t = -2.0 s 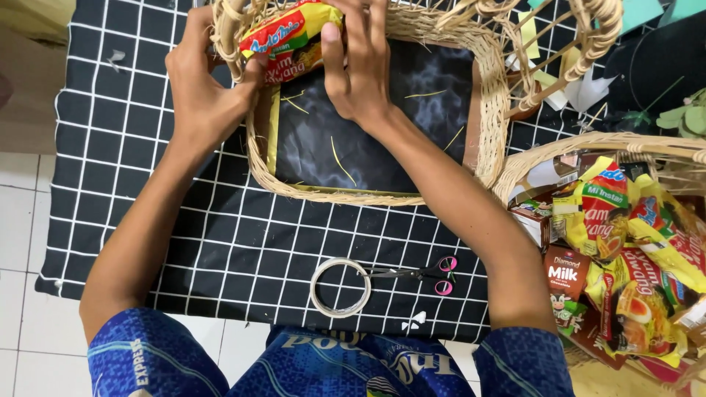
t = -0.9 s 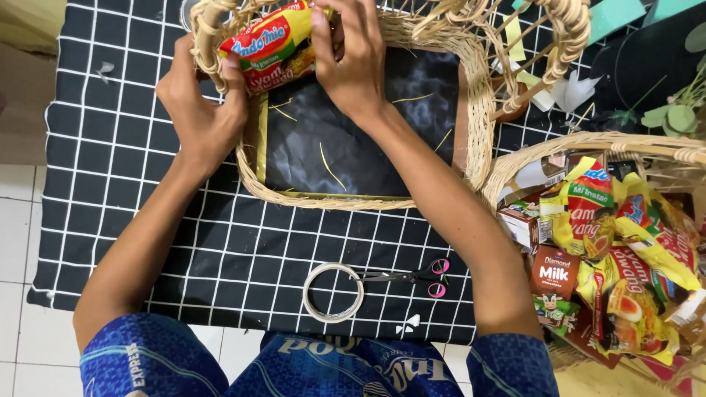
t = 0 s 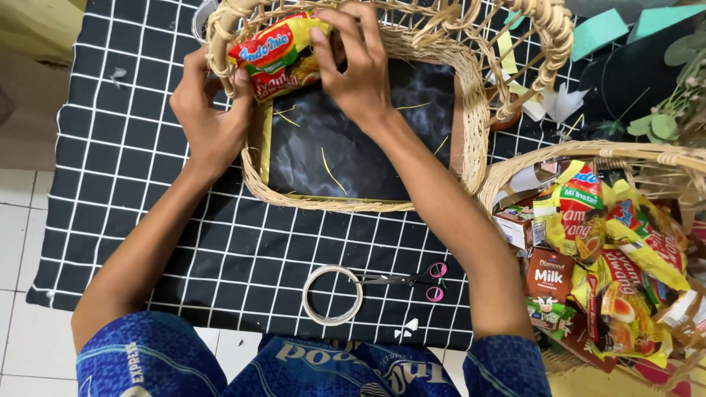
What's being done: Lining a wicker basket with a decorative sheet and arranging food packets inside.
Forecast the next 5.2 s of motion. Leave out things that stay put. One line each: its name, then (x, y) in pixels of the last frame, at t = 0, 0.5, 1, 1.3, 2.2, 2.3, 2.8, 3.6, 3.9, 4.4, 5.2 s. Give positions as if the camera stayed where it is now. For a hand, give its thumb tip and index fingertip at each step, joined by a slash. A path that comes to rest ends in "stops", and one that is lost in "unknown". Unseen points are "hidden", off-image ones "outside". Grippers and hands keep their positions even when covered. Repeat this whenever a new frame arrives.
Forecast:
left hand: (244, 69)/(227, 46) (244, 76)/(231, 49) (248, 92)/(234, 53) (255, 96)/(244, 50) (257, 91)/(245, 49) (257, 91)/(243, 46) (257, 95)/(244, 45) (259, 95)/(246, 49) (257, 96)/(245, 49) (258, 95)/(247, 48) (250, 97)/(240, 47)
right hand: (312, 34)/(320, 14) (320, 44)/(298, 16) (285, 60)/(289, 34) (283, 62)/(284, 44) (299, 64)/(287, 40) (301, 63)/(290, 43) (297, 64)/(288, 47) (281, 102)/(285, 92) (280, 90)/(288, 86) (285, 80)/(293, 81) (292, 76)/(297, 78)

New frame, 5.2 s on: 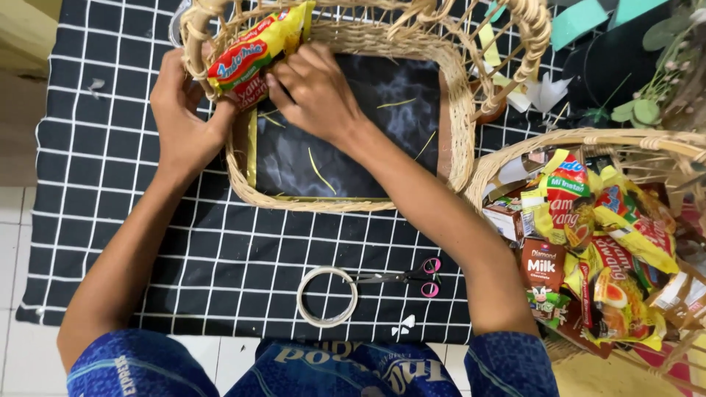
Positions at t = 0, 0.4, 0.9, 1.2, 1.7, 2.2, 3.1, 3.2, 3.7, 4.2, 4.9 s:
left hand: (229, 100)/(214, 49) (235, 92)/(181, 16) (241, 86)/(217, 28) (243, 87)/(212, 35) (245, 90)/(217, 36) (246, 91)/(219, 47) (239, 74)/(196, 30) (235, 70)/(196, 34) (225, 63)/(200, 31) (225, 64)/(210, 44) (226, 69)/(218, 53)
right hand: (272, 77)/(278, 79) (272, 76)/(282, 88) (273, 75)/(280, 82) (274, 75)/(281, 83) (273, 71)/(286, 81) (278, 69)/(286, 75) (282, 50)/(295, 36) (283, 47)/(297, 34) (302, 53)/(296, 33) (303, 58)/(283, 22) (285, 40)/(284, 20)

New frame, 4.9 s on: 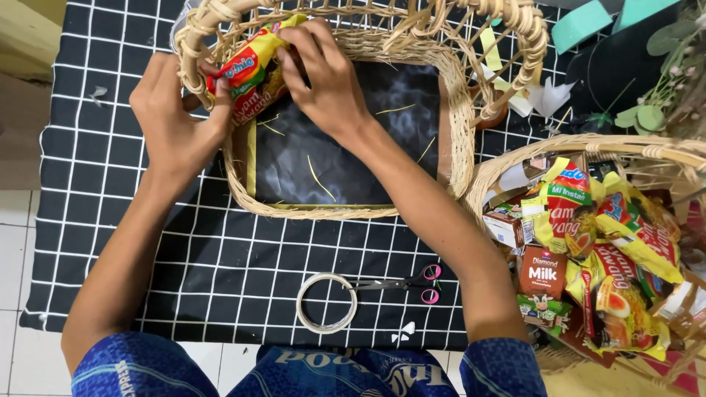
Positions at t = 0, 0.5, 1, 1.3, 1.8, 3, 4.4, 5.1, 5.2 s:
left hand: (222, 83)/(214, 68) (229, 111)/(214, 68) (225, 108)/(217, 69) (224, 105)/(217, 65) (226, 104)/(219, 67) (218, 103)/(209, 70) (216, 87)/(213, 76) (224, 92)/(212, 70) (232, 89)/(213, 70)
right hand: (281, 54)/(280, 35) (280, 55)/(281, 35) (282, 55)/(280, 33) (285, 54)/(282, 33) (290, 58)/(286, 26) (287, 51)/(299, 7) (293, 49)/(287, 40) (303, 45)/(297, 33) (302, 44)/(296, 33)

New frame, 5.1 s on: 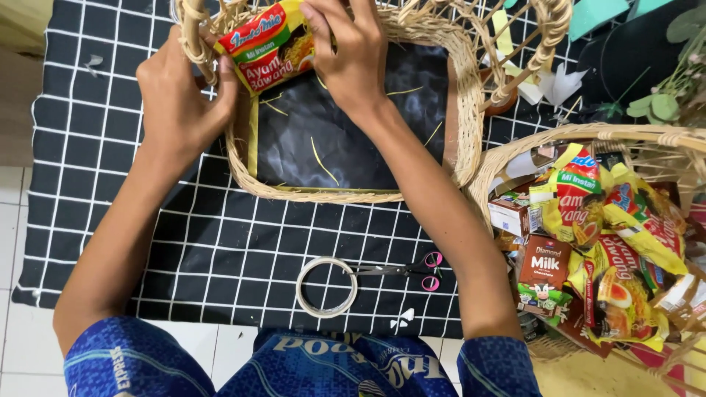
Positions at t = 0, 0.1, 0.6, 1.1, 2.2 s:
left hand: (227, 61)/(214, 36) (235, 59)/(215, 36) (220, 45)/(211, 31) (217, 40)/(215, 37) (241, 71)/(221, 16)
right hand: (310, 13)/outside (309, 12)/outside (307, 15)/outside (335, 9)/outside (282, 49)/(299, 21)

